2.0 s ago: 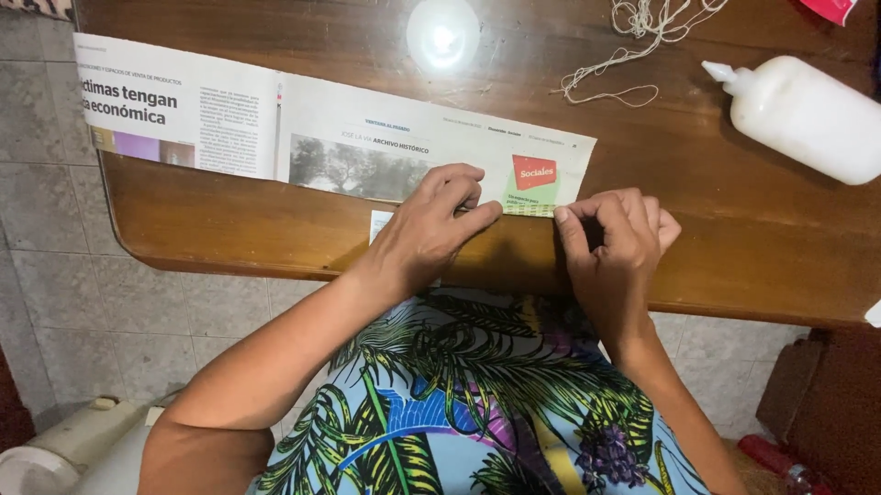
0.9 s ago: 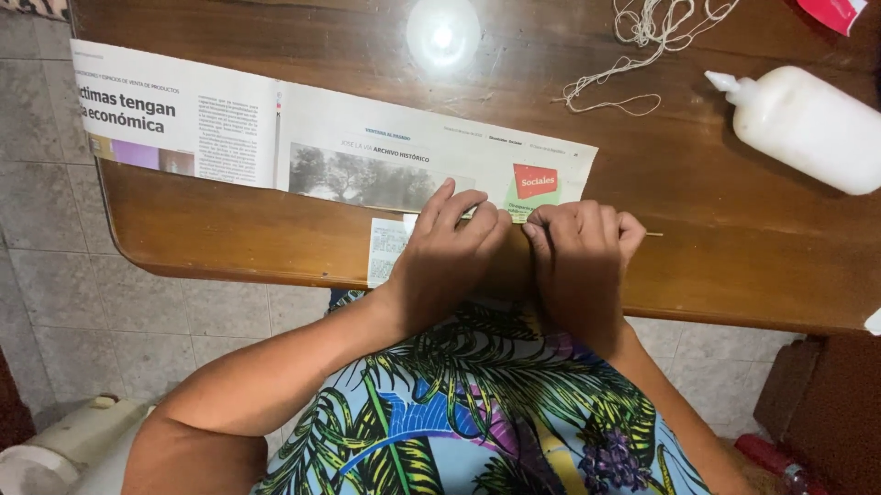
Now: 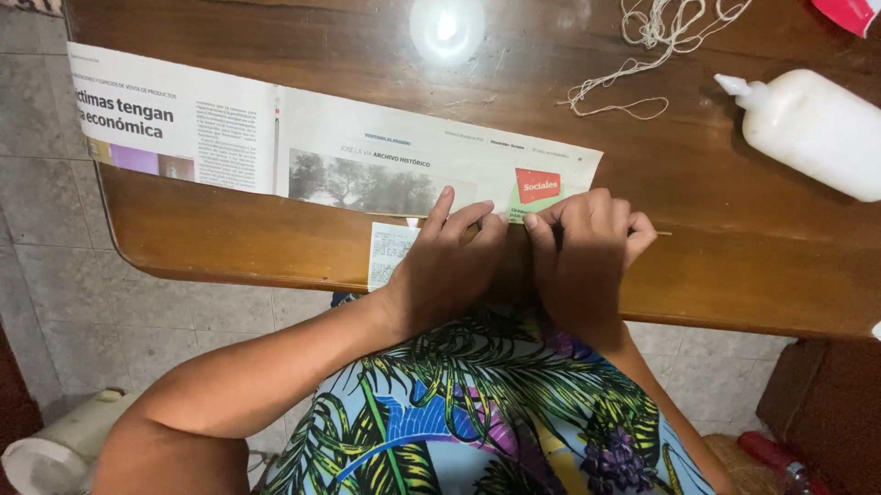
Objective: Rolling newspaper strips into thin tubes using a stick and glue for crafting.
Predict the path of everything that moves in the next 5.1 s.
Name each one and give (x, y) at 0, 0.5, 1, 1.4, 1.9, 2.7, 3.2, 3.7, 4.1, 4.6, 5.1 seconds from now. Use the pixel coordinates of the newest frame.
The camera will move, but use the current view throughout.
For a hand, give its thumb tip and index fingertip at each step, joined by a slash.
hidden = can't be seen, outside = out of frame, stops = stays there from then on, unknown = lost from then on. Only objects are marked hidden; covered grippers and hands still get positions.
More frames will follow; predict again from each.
thin wooden stick: (518, 224) (560, 219) (532, 213) (522, 215) (512, 210) (501, 211) (506, 206) (505, 203) (502, 202) (508, 197) (510, 191)
left hand: (497, 240)/(500, 223) (489, 233)/(500, 207) (499, 240)/(506, 211) (479, 241)/(498, 208) (498, 234)/(509, 197) (497, 208)/(469, 151) (497, 239)/(495, 203) (514, 251)/(495, 193) (484, 202)/(464, 149) (427, 167)/(392, 106) (419, 162)/(365, 90)
right hand: (525, 212)/(552, 228) (487, 260)/(505, 217) (502, 237)/(509, 213) (670, 218)/(669, 225) (542, 243)/(536, 212) (472, 262)/(514, 209) (475, 267)/(515, 205) (468, 261)/(513, 199) (475, 260)/(507, 198) (476, 244)/(499, 194) (457, 253)/(496, 187)

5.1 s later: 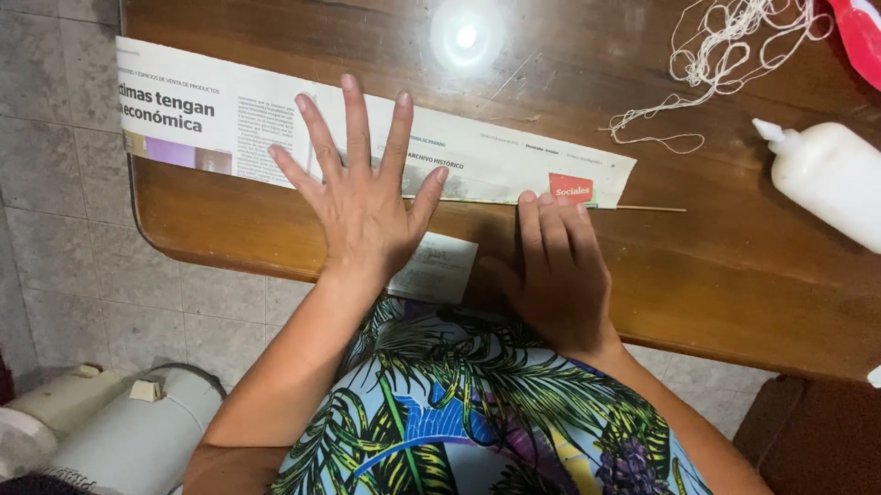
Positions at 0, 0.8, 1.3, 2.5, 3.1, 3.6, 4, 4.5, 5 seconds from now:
newspaper strip: (374, 142) (373, 142) (374, 142) (362, 133) (359, 131) (357, 131) (356, 131) (357, 129) (350, 126)
thin wooden stick: (537, 205) (542, 199) (542, 195) (542, 175) (545, 167) (545, 164) (546, 160) (548, 157) (546, 152)
left hand: (448, 168)/(403, 93) (410, 149)/(391, 87) (401, 144)/(354, 73) (333, 117)/(267, 53) (313, 111)/(244, 48) (314, 112)/(241, 46) (315, 112)/(242, 46) (315, 112)/(243, 44) (306, 108)/(238, 42)
right hand: (479, 260)/(524, 200) (478, 252)/(518, 192) (476, 252)/(519, 192) (466, 227)/(511, 175) (457, 225)/(513, 161) (459, 218)/(508, 161) (458, 219)/(507, 158) (453, 223)/(508, 152) (456, 217)/(507, 152)

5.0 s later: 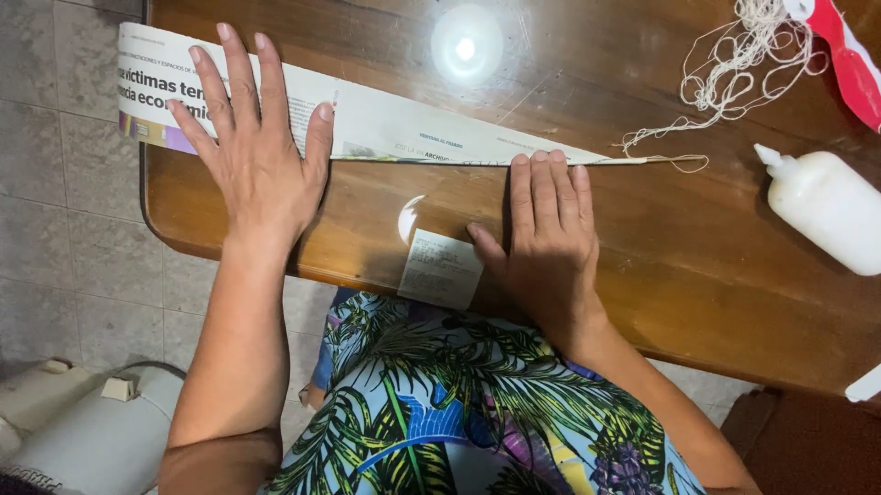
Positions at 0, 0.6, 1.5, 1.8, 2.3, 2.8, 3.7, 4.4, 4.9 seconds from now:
newspaper strip: (369, 127) (348, 120) outside (53, 9) (81, 43) (268, 61) (384, 67) (365, 65) (355, 62)
thin wooden stick: (557, 162) (549, 161) (469, 126) (487, 155) (518, 200) (555, 194) (727, 161) (726, 175) (736, 156)
left hand: (325, 106)/(263, 38) (322, 190)/(327, 186) (349, 92)/(364, 87) (236, 101)/(266, 104) (307, 178)/(317, 161) (360, 176)/(378, 182) (353, 156)/(369, 154) (351, 157)/(344, 136) (323, 150)/(339, 143)
right hand: (467, 221)/(520, 161) (514, 164)/(510, 160) (484, 158)/(464, 150) (673, 194)/(692, 185) (783, 225)/(768, 240) (818, 203)/(790, 209) (873, 200)/outside outside/(872, 212) outside

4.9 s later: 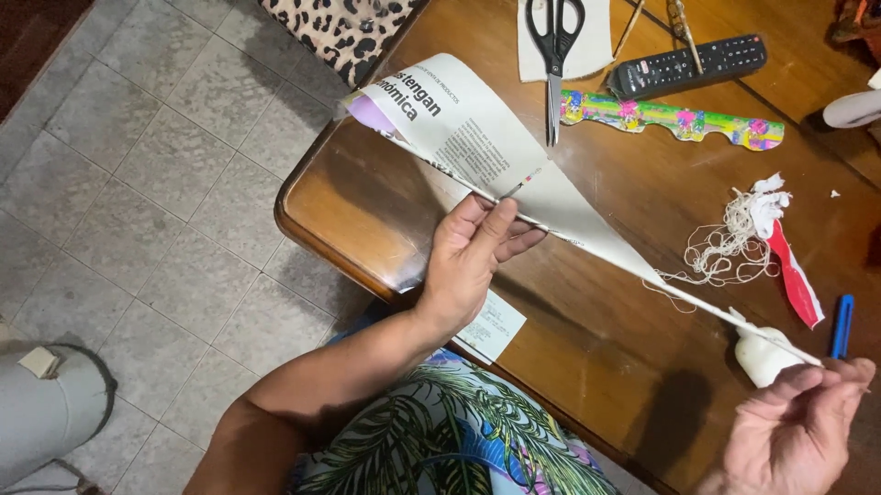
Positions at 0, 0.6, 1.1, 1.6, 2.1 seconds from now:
newspaper strip: (512, 168) (516, 184) (516, 189) (520, 191) (525, 199)
right hand: (844, 388)/(863, 366) (878, 404)/(858, 403) (869, 404)/outside (873, 408)/(880, 394) (869, 415)/outside

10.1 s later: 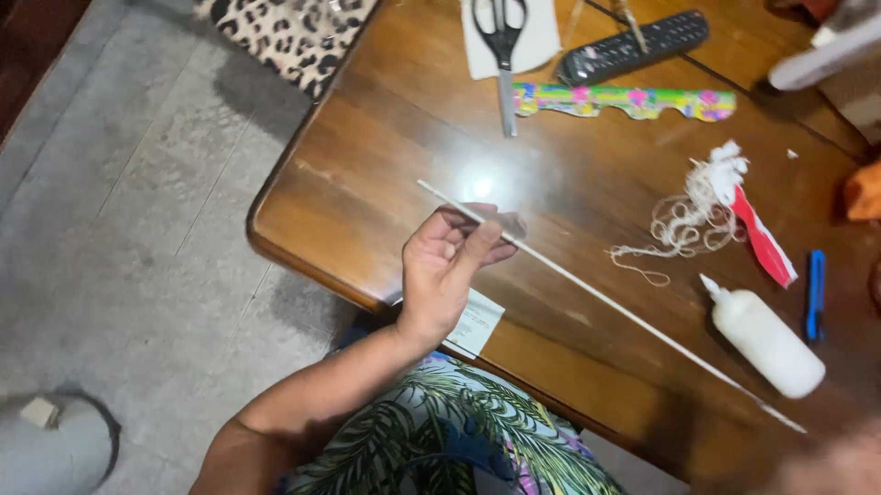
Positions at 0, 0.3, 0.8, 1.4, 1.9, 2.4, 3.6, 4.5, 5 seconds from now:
newspaper strip: (592, 292) (619, 317) (657, 339) (658, 339) (661, 331) (631, 316) (588, 296) (601, 306) (603, 307)
white glue bottle: (767, 342) (767, 342) (767, 342) (767, 342) (767, 342) (767, 342) (799, 369) (653, 397) (657, 400)
left hand: (492, 224)/(495, 208) (512, 260)/(507, 244) (520, 269)/(515, 253) (520, 271)/(515, 260) (508, 264)/(504, 253) (515, 255)/(512, 248) (505, 258)/(499, 251) (511, 269)/(503, 260) (509, 265)/(502, 259)

